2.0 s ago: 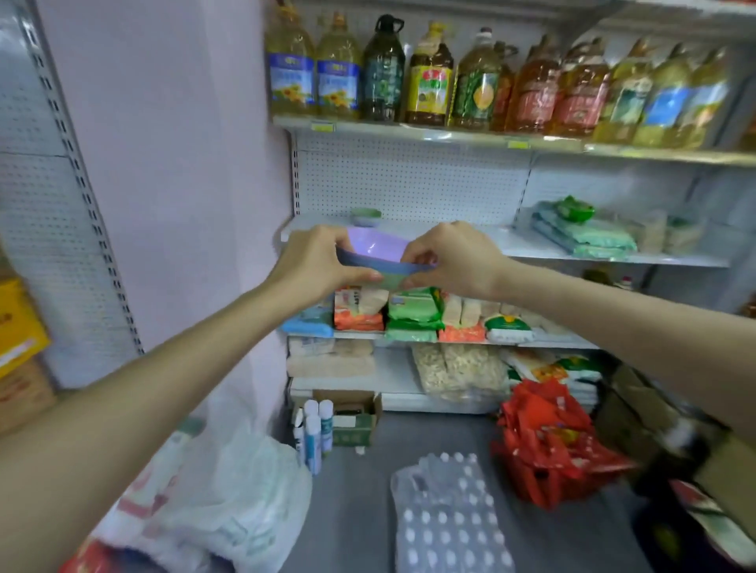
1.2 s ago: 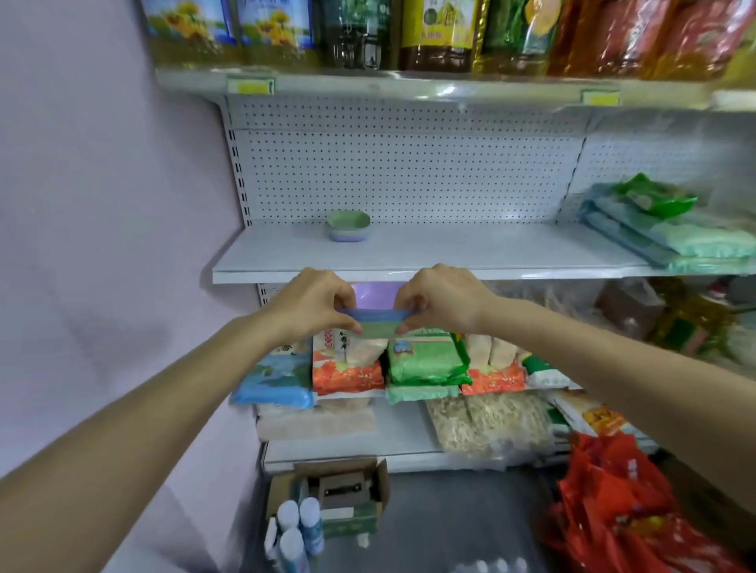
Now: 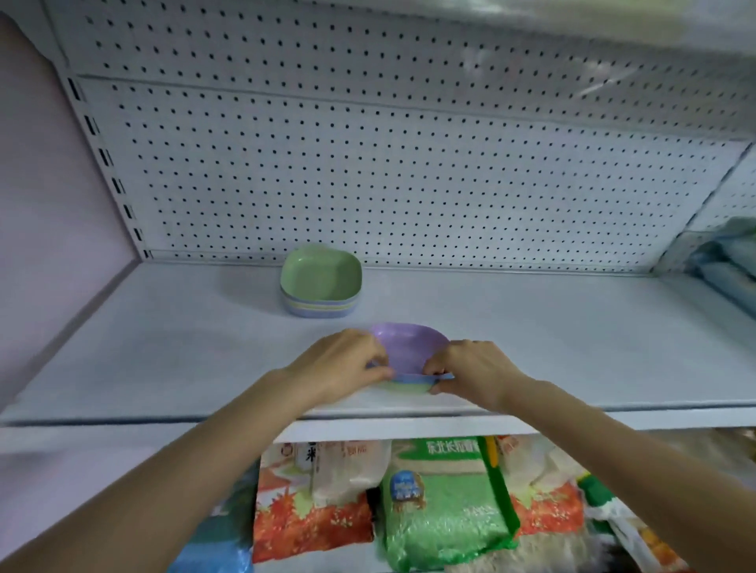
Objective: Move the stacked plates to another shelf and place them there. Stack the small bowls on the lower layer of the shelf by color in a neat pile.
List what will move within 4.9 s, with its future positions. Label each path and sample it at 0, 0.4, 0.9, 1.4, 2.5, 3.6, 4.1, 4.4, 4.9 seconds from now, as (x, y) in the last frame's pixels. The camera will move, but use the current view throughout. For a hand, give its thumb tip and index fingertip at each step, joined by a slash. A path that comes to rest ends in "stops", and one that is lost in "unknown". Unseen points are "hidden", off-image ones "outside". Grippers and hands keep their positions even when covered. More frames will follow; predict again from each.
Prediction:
stack of plates with purple top: (408, 353) (410, 301) (411, 280) (427, 269) hidden hidden hidden hidden hidden
left hand: (392, 367)/(382, 367) (351, 287)/(339, 276) (368, 294)/(344, 294) (362, 314)/(341, 285) unknown
right hand: (427, 378)/(416, 369) (421, 329)/(419, 327) (400, 309)/(393, 298) (389, 313)/(380, 297) unknown

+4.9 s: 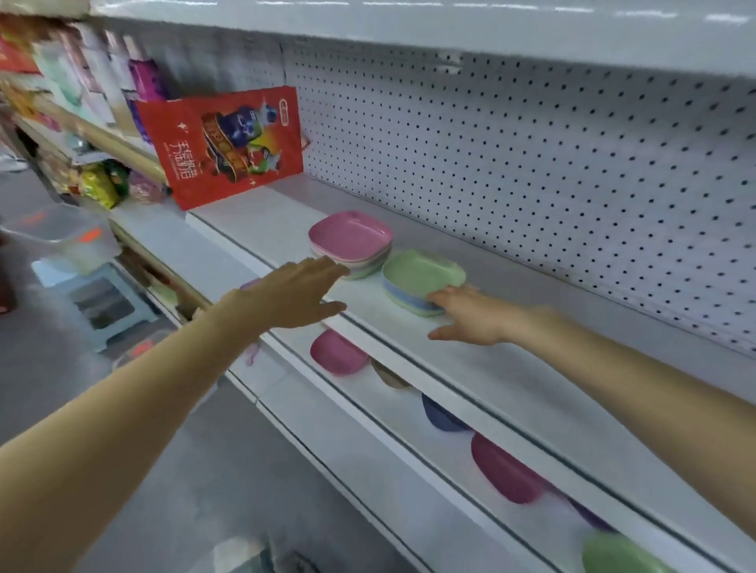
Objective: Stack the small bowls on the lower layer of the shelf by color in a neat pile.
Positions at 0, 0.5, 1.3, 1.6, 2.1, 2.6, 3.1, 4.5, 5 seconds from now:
left hand: (347, 301)/(349, 263) (346, 268)/(352, 250) (366, 260)/(369, 242) (365, 260)/(369, 241) (369, 255)/(372, 237) (359, 250)/(366, 243) (363, 251)/(387, 223) (324, 368)/(335, 364) (324, 362)/(335, 361)
right hand: (426, 332)/(426, 296) (412, 298)/(413, 297) (412, 286)/(425, 283) (413, 287)/(416, 263) (416, 280)/(415, 257) (402, 271)/(423, 257) (387, 261)/(413, 231) (375, 385)/(387, 372) (379, 383)/(381, 383)

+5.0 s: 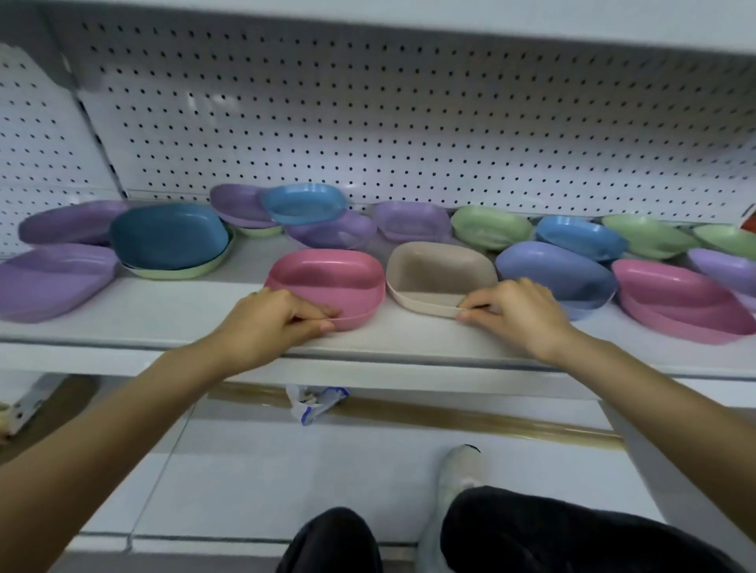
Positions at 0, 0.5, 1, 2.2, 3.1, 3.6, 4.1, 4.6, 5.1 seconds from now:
pink square plate: (327, 285) (351, 300) (323, 335) (323, 335) (404, 342) (404, 334) stops
beige square plate: (439, 278) (433, 251) (335, 292) (409, 302) (404, 335) hidden hidden hidden hidden
periwinkle blue square plate: (558, 275) (558, 275) (558, 275) (474, 251) (402, 292) (404, 291) (425, 294) stops
left hand: (340, 328)/(342, 328) (353, 326)/(356, 318) (279, 284)/(284, 280) (348, 256)/(354, 239) (387, 335)/(380, 333) (464, 309)/(444, 299) (707, 336)/(686, 318) (694, 337)/(664, 345) (681, 339)/(646, 347)
right hand: (457, 310)/(454, 313) (458, 288)/(452, 291) (354, 327)/(345, 330) (503, 289)/(498, 295) (432, 336)/(433, 340) (496, 303)/(482, 291) outside outside outside

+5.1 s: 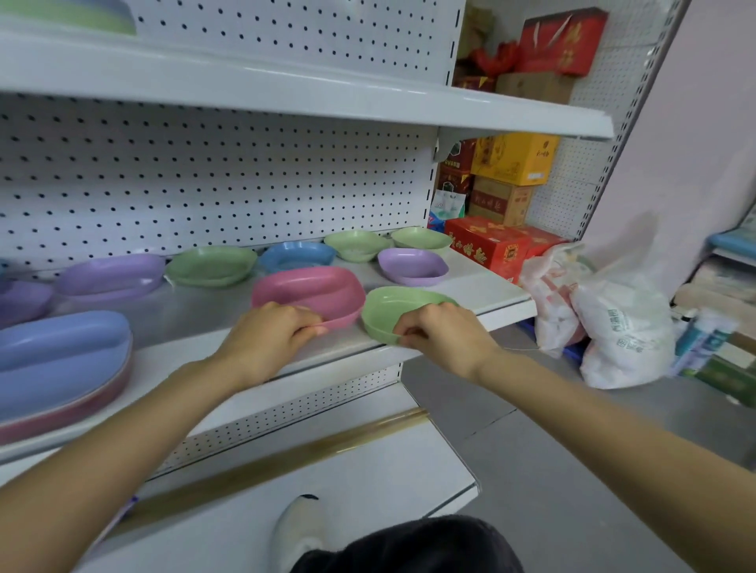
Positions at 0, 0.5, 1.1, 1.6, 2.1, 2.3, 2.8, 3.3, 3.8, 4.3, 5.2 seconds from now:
pink square plate: (65, 413) (65, 413) (65, 413) (65, 413) (65, 413) (65, 413) (65, 413) (33, 426) outside outside outside
pink square plate: (310, 297) (51, 305) outside outside outside outside outside outside outside outside outside
large green square plate: (404, 313) (287, 325) (274, 327) (242, 321) (89, 304) outside (13, 365) outside outside outside outside
small purple bowl: (110, 278) (110, 278) (110, 278) (110, 278) (110, 278) (110, 278) (110, 278) (110, 278) (110, 278) (110, 278) (121, 291)
small green bowl: (211, 266) (211, 266) (211, 266) (211, 266) (211, 266) (211, 266) (211, 266) (211, 266) (211, 266) (211, 266) (221, 285)
left hand: (327, 324)/(314, 338) (103, 324)/(102, 339) (26, 386)/outside (37, 371)/(70, 365) outside outside outside outside outside (4, 299)/(34, 290) (135, 309)/(113, 338)
right hand: (399, 333)/(394, 334) (258, 373)/(260, 348) (264, 372)/(282, 376) (234, 349)/(266, 349) (94, 331)/(99, 363) outside/(42, 391) (23, 418)/(47, 369) (15, 413)/(43, 381) outside (167, 317)/(169, 308) (225, 314)/(227, 312)

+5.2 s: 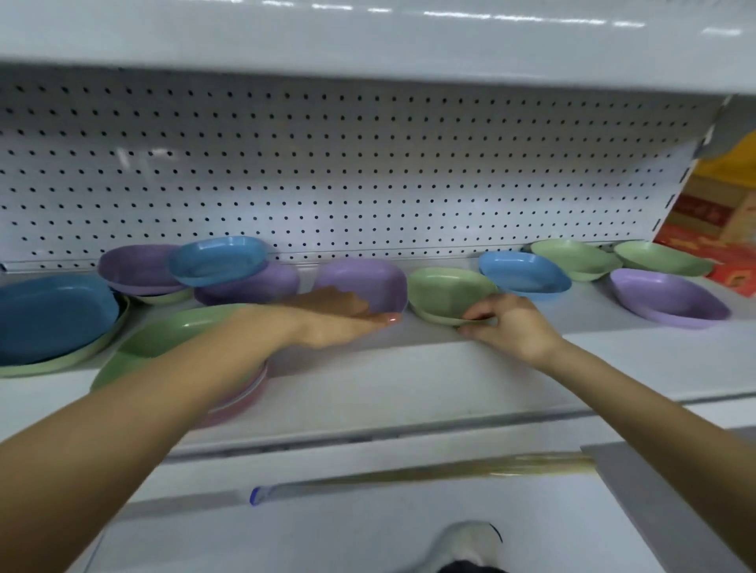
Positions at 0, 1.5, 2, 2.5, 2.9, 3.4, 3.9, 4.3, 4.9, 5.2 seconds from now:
small purple bowl: (360, 287) (384, 414) (392, 400) (402, 396) stops
small green bowl: (450, 294) (379, 373) (384, 358) (385, 353) (403, 359) stops
small blue bowl: (523, 273) (523, 273) (523, 273) (523, 273) (523, 273) (523, 273) (527, 280) (546, 319) (422, 315) (401, 354)
small purple bowl: (667, 297) (667, 297) (667, 297) (667, 297) (667, 297) (667, 297) (679, 298) (661, 337) (527, 309) (490, 283)
left hand: (404, 318)/(358, 334) (364, 427)/(357, 379) (377, 408)/(379, 391) (398, 410)/(356, 400) (476, 341)/(458, 308) (554, 307)/(539, 285) (540, 310)/(515, 312) (542, 338)/(545, 345) (418, 327)/(412, 340) (386, 368)/(390, 378)
right hand: (460, 329)/(459, 326) (403, 427)/(393, 406) (412, 403)/(409, 408) (415, 387)/(407, 367) (548, 334)/(544, 311) (676, 334)/(665, 312) (692, 342)/(688, 333) (687, 367)/(693, 370) (567, 338)/(577, 349) (526, 316)/(533, 328)

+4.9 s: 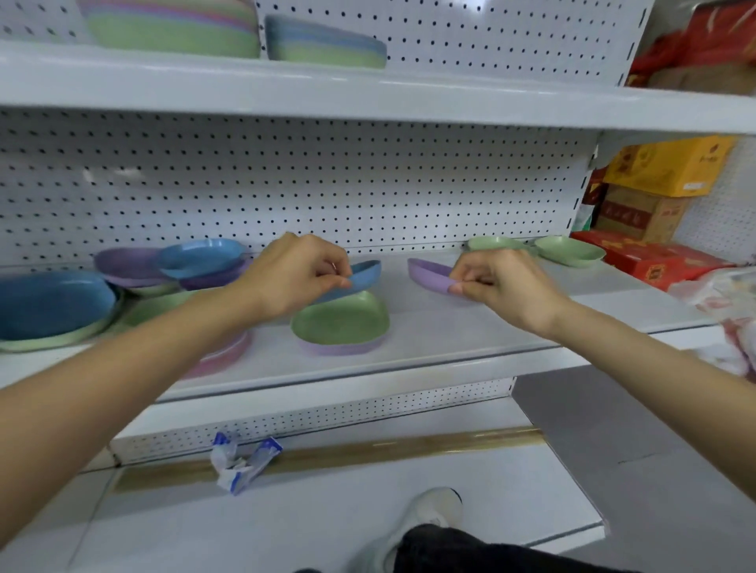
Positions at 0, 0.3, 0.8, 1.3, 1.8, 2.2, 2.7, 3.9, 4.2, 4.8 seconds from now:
small blue bowl: (353, 279) (341, 311) (336, 317) (312, 330) (331, 339) (343, 331) hidden hidden hidden hidden
small purple bowl: (437, 278) (407, 259) (397, 279) (348, 296) (332, 310) (339, 307) stops
small green bowl: (494, 245) (494, 245) (494, 245) (494, 245) (494, 245) (494, 245) (494, 245) (515, 264) (499, 285) (360, 289)
small green bowl: (569, 249) (569, 249) (569, 249) (569, 249) (569, 249) (569, 249) (569, 249) (575, 265) (584, 313) (553, 338)
left hand: (348, 284)/(342, 289) (328, 317)/(331, 324) (340, 344)/(344, 340) (288, 331)/(283, 282) (318, 346)/(311, 318) (331, 339)/(302, 340) (412, 302)/(382, 295) (505, 277)/(499, 284) (482, 281)/(472, 290) (340, 285)/(336, 298)
right hand: (450, 286)/(456, 292) (419, 270)/(424, 277) (410, 284)/(413, 293) (337, 321)/(335, 327) (351, 345)/(353, 330) (362, 337)/(362, 325) (473, 308)/(473, 286) (579, 284)/(575, 286) (589, 335)/(575, 322) (528, 332)/(533, 345)

